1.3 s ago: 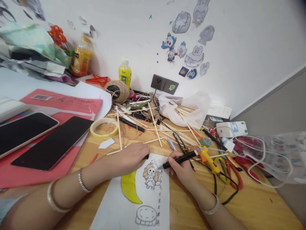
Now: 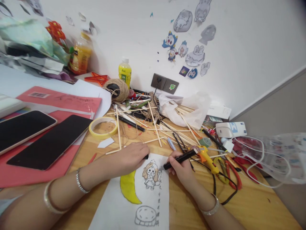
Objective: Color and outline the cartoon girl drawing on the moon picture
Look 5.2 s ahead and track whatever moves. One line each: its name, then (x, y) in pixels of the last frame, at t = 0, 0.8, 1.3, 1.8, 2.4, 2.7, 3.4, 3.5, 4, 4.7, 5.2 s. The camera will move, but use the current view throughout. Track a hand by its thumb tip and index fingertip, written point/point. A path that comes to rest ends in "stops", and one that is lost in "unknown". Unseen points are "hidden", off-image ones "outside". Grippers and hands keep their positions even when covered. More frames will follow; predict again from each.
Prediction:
paper with girl and moon drawing: (141, 194) (141, 194) (141, 194) (141, 194) (141, 194) (141, 194) (141, 194) (141, 194) (143, 200) stops

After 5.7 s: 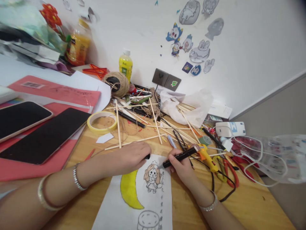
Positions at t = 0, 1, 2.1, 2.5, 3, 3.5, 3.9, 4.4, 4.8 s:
paper with girl and moon drawing: (142, 196) (142, 196) (142, 196) (142, 196) (151, 174) (154, 181) (153, 192) (152, 195) (151, 194)
black marker: (179, 157) (179, 157) (181, 157) (180, 157) (192, 159) (184, 167) (184, 167) (176, 178) (175, 179)
black marker cap: (147, 157) (147, 157) (147, 156) (147, 156) (141, 142) (139, 154) (142, 152) (144, 155) (143, 156)
left hand: (146, 159)/(146, 161) (147, 159)/(147, 161) (146, 159)/(147, 160) (145, 160)/(146, 161) (140, 147)/(141, 147) (146, 162)/(141, 161) (145, 160)/(142, 157) (142, 161)/(143, 159) (141, 162)/(143, 159)
right hand: (167, 155)/(169, 163) (168, 155)/(170, 163) (169, 153)/(171, 163) (169, 153)/(171, 163) (182, 151)/(179, 147) (172, 162)/(170, 156) (172, 161)/(168, 158) (159, 172)/(158, 174) (158, 173)/(157, 174)

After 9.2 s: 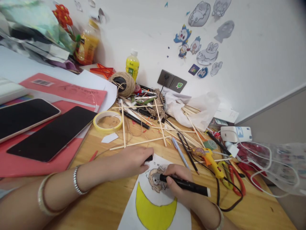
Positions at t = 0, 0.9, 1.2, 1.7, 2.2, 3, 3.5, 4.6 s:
paper with girl and moon drawing: (156, 199) (156, 199) (156, 199) (155, 177) (142, 184) (149, 194) (145, 204) (145, 204)
black marker: (184, 185) (182, 185) (181, 185) (202, 170) (196, 166) (184, 169) (184, 170) (179, 172)
black marker cap: (149, 158) (149, 159) (149, 160) (145, 145) (142, 141) (150, 154) (151, 160) (151, 161)
left hand: (145, 165)/(146, 163) (143, 166)/(147, 164) (143, 167)/(147, 165) (145, 150)/(147, 151) (142, 144)/(143, 146) (154, 160)/(151, 160) (155, 167)/(153, 169) (153, 167)/(152, 166)
right hand: (165, 177)/(164, 179) (164, 177)/(163, 177) (165, 176)/(163, 177) (192, 157)/(188, 154) (183, 155)/(186, 149) (172, 166)/(171, 174) (172, 169)/(170, 177) (166, 173)/(167, 181)

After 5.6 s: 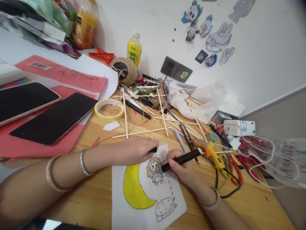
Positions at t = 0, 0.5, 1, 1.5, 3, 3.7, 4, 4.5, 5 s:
black marker: (181, 160) (180, 161) (181, 160) (181, 160) (184, 168) stops
black marker cap: (153, 150) (152, 150) (152, 150) (152, 151) (149, 145) stops
left hand: (155, 155)/(152, 155) (155, 155)/(152, 155) (155, 155)/(153, 156) (155, 156)/(153, 156) (148, 148)/(148, 149) stops
right hand: (168, 160)/(167, 168) (168, 161)/(167, 168) (168, 160)/(168, 168) (168, 160)/(168, 168) (163, 163)/(164, 169) stops

